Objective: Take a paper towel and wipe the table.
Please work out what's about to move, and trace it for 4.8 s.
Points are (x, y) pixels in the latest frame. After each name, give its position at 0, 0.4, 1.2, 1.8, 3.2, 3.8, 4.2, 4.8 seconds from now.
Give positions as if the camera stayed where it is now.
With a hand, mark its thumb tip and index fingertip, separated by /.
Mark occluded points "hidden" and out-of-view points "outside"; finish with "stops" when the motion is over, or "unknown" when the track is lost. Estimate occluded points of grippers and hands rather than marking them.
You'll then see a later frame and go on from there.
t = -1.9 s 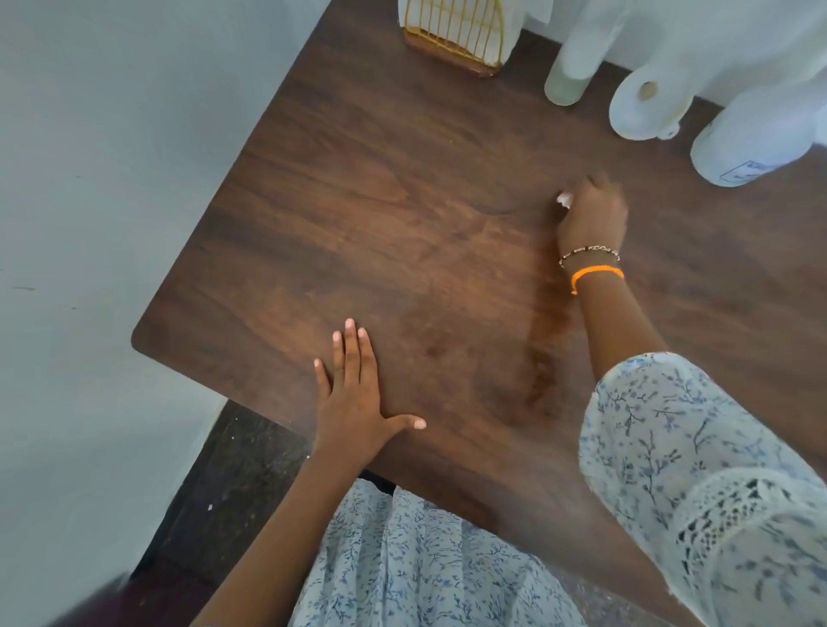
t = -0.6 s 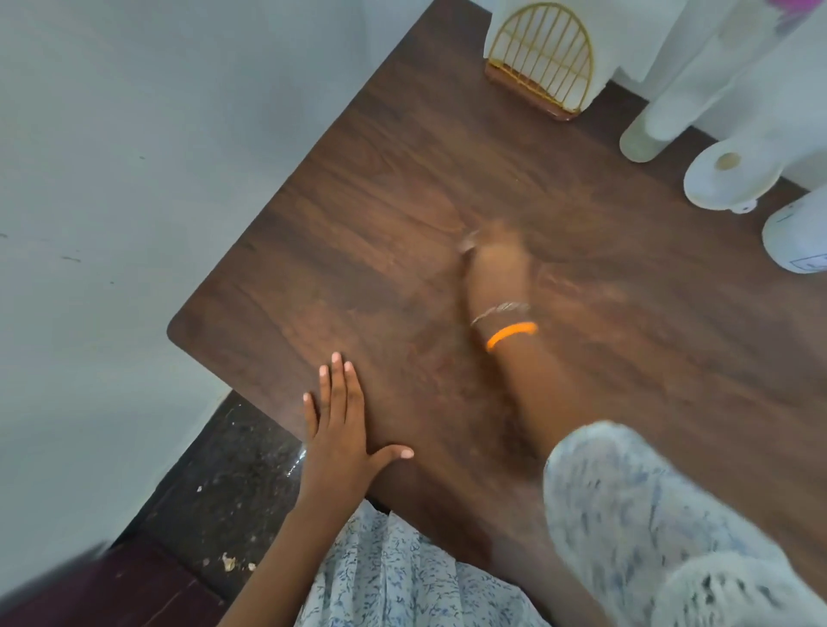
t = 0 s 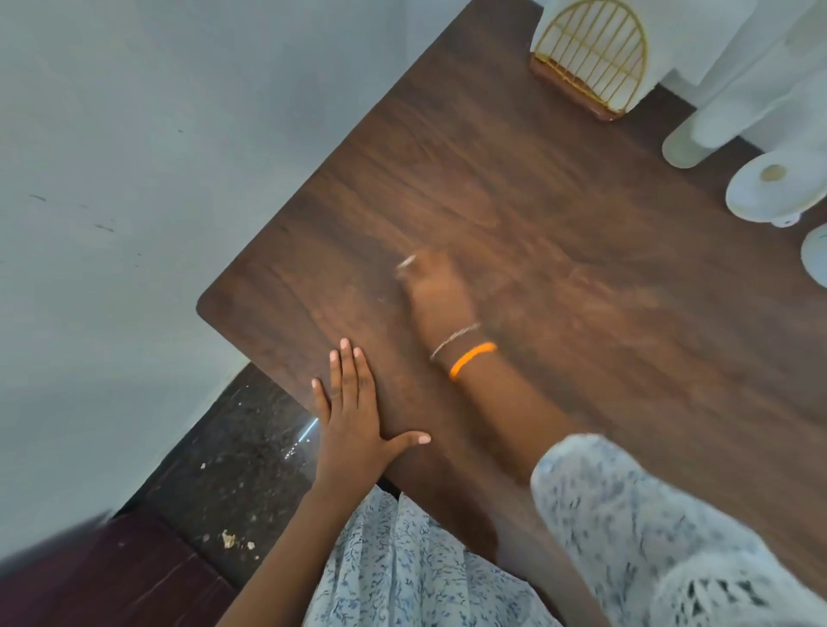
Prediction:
crumpled white paper towel: (406, 264) (574, 228) (367, 379) (409, 386) (510, 451) (541, 495) (516, 486) (485, 473)
left hand: (434, 422)/(360, 354) (414, 474)/(333, 398) (407, 485)/(314, 410) (399, 488)/(346, 424) (416, 548)/(432, 465) (434, 549)/(451, 475) (430, 547)/(461, 485) (417, 544)/(456, 482)
right hand: (422, 289)/(414, 287) (550, 255)/(535, 243) (372, 396)/(367, 397) (423, 394)/(413, 390) (511, 478)/(502, 461) (536, 525)/(529, 500) (507, 516)/(500, 500) (488, 501)/(483, 496)

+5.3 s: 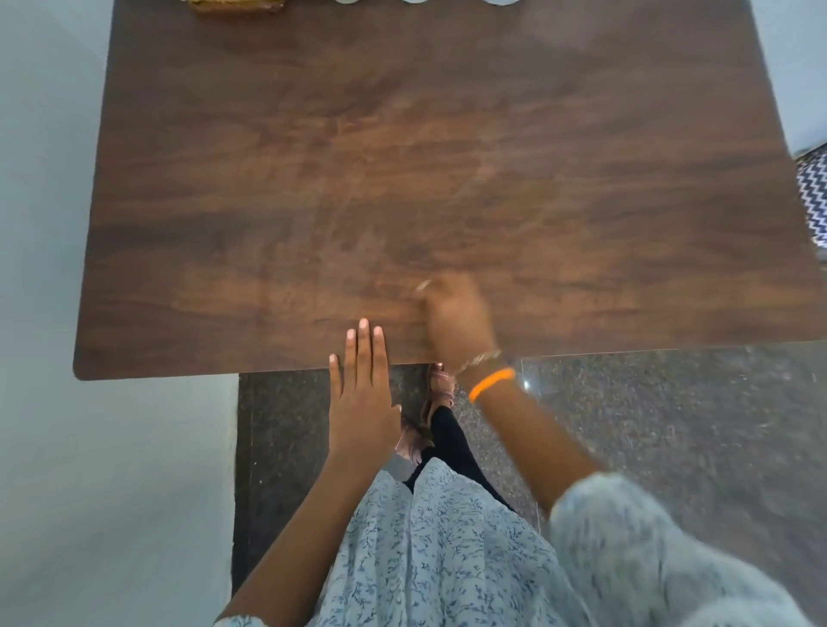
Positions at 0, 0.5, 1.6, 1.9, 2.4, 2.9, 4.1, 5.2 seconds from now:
crumpled white paper towel: (424, 286) (558, 234) (643, 338) (430, 351) (517, 305) (578, 230) (528, 157) (525, 88)
left hand: (395, 412)/(370, 333) (409, 414)/(390, 334) (403, 414)/(386, 335) (417, 409)/(405, 337) (417, 417)/(403, 339) (456, 330)/(404, 279) (460, 248)/(407, 208) (465, 206)/(399, 167)
right hand: (434, 308)/(422, 301) (568, 253)/(558, 246) (653, 354)/(645, 344) (436, 375)/(434, 367) (518, 334)/(512, 320) (588, 246)/(579, 239) (542, 163)/(531, 164) (540, 92)/(525, 96)

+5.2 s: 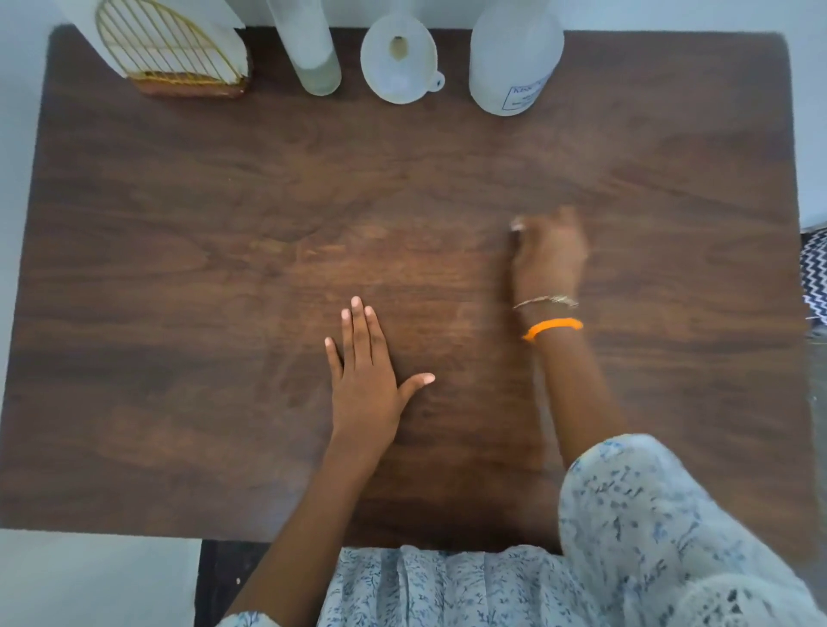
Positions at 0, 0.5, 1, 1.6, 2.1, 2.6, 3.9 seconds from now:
crumpled white paper towel: (517, 225) (521, 178) (498, 167) (433, 166) (460, 145) (393, 147) (501, 193)
left hand: (431, 369)/(363, 309) (431, 367)/(365, 321) (376, 321)/(307, 286) (364, 320)/(299, 289) (362, 319)/(298, 287) (388, 320)/(325, 277) (560, 351)/(503, 282)
right hand: (533, 236)/(517, 230) (539, 189)/(526, 175) (513, 180)/(503, 174) (445, 178)/(437, 173) (475, 150)/(467, 145) (407, 163)/(398, 157) (529, 195)/(516, 189)

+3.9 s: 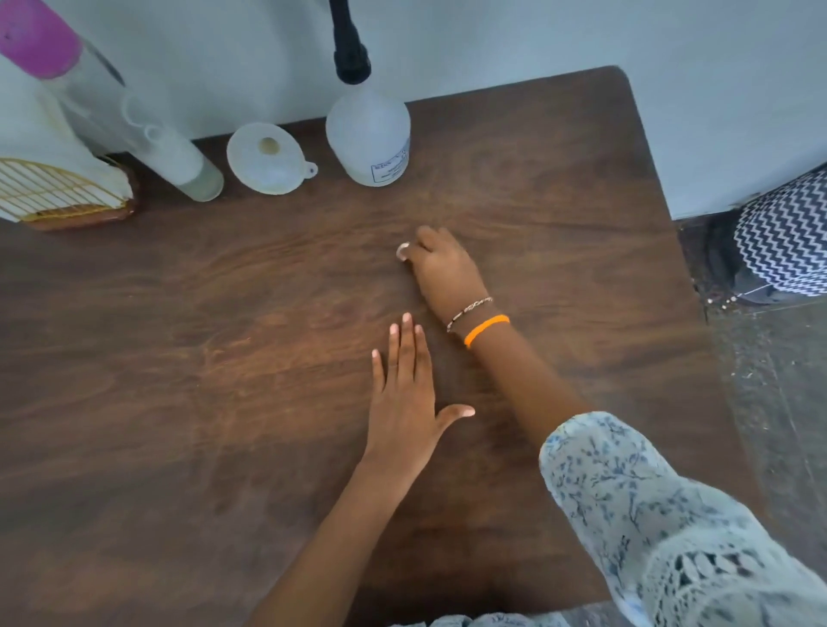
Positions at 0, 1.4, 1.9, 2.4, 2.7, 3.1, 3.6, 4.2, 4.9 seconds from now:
crumpled white paper towel: (403, 251) hidden hidden (448, 118) (608, 107) (544, 213) (455, 303) (453, 352) (477, 368)
left hand: (474, 403)/(415, 340) (489, 310)/(428, 241) (493, 308)/(428, 241) (495, 308)/(431, 248) (491, 307)/(427, 239) (499, 350)/(427, 277) (493, 421)/(421, 328) (493, 480)/(427, 370) (493, 515)/(428, 390)

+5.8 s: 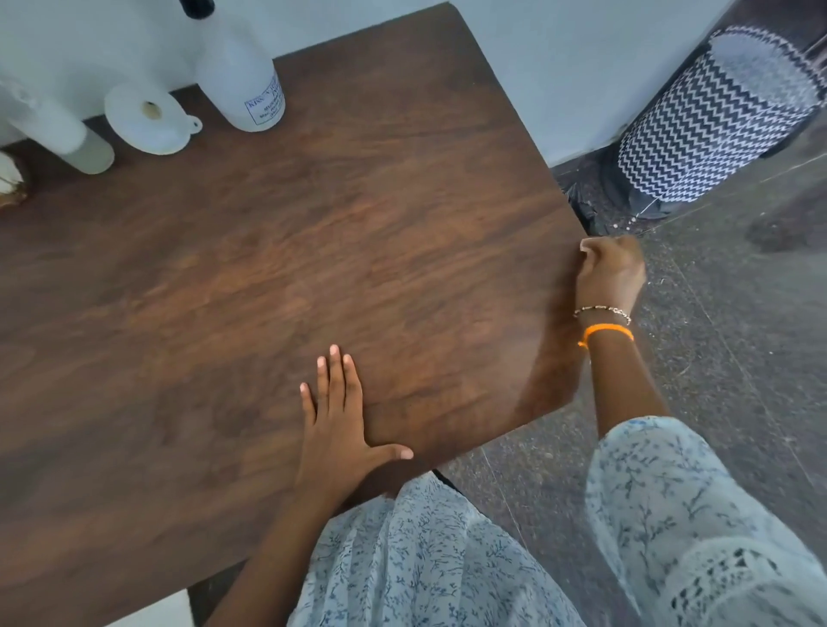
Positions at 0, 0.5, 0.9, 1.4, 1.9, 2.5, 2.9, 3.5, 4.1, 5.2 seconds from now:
crumpled white paper towel: (585, 244) (428, 321) (494, 319) (606, 329) (350, 481) (330, 483) (362, 363) (311, 413) (616, 219) (596, 189)
left hand: (423, 451)/(345, 353) (429, 474)/(352, 372) (430, 503)/(356, 392) (400, 497)/(352, 432) (354, 510)/(317, 453) (297, 536)/(251, 500) (283, 542)/(247, 505) (288, 513)/(272, 472) (553, 248)/(571, 240) (595, 165)/(596, 162)
right hand: (596, 258)/(584, 252) (441, 338)/(431, 329) (503, 341)/(489, 329) (618, 343)/(607, 334) (364, 499)/(359, 492) (346, 505)/(336, 496) (378, 382)/(367, 374) (325, 423)/(313, 419) (619, 230)/(622, 210) (615, 194)/(607, 191)

